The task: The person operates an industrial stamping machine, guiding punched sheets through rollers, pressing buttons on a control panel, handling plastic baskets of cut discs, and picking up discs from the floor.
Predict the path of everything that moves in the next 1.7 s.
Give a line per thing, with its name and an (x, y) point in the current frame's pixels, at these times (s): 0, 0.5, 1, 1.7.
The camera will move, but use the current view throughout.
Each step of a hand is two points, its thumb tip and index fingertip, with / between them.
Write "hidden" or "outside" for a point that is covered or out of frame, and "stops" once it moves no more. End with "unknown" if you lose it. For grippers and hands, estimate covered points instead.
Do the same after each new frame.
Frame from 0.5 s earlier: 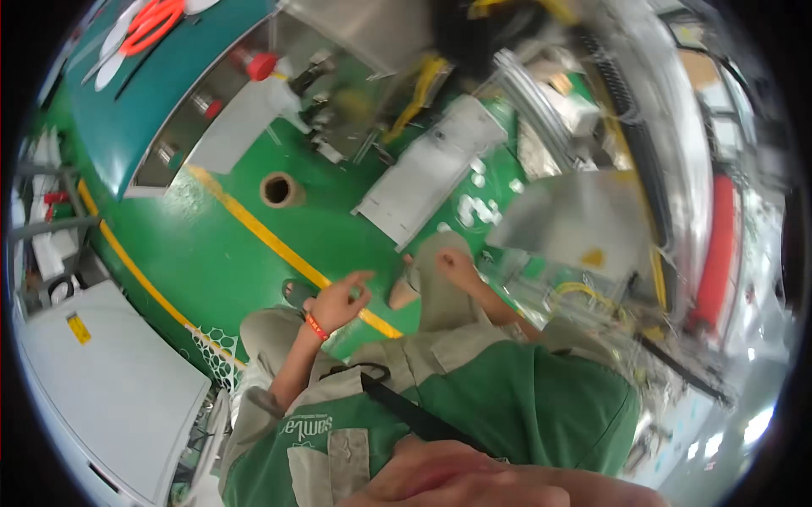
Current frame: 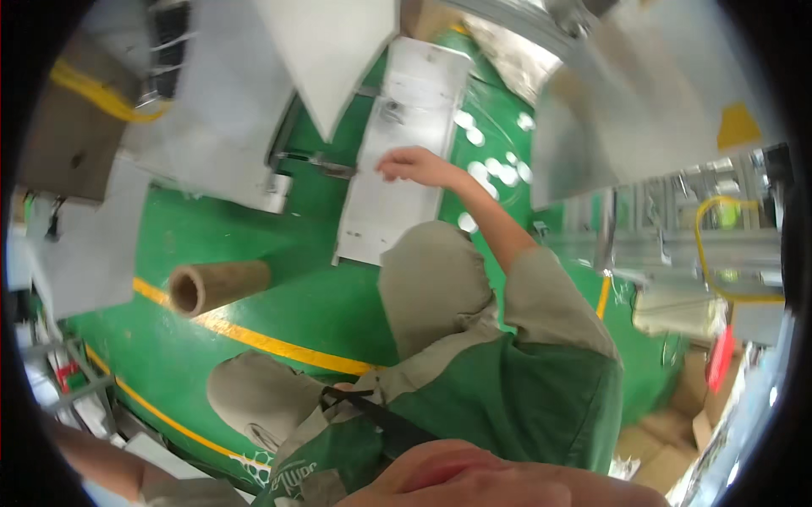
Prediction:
white round cut disc: (475, 136) (475, 136) (488, 144) (505, 169)
right hand: (387, 172)/(381, 172) (473, 156)/(475, 153) (483, 150)/(492, 149) (505, 182)/(511, 164)

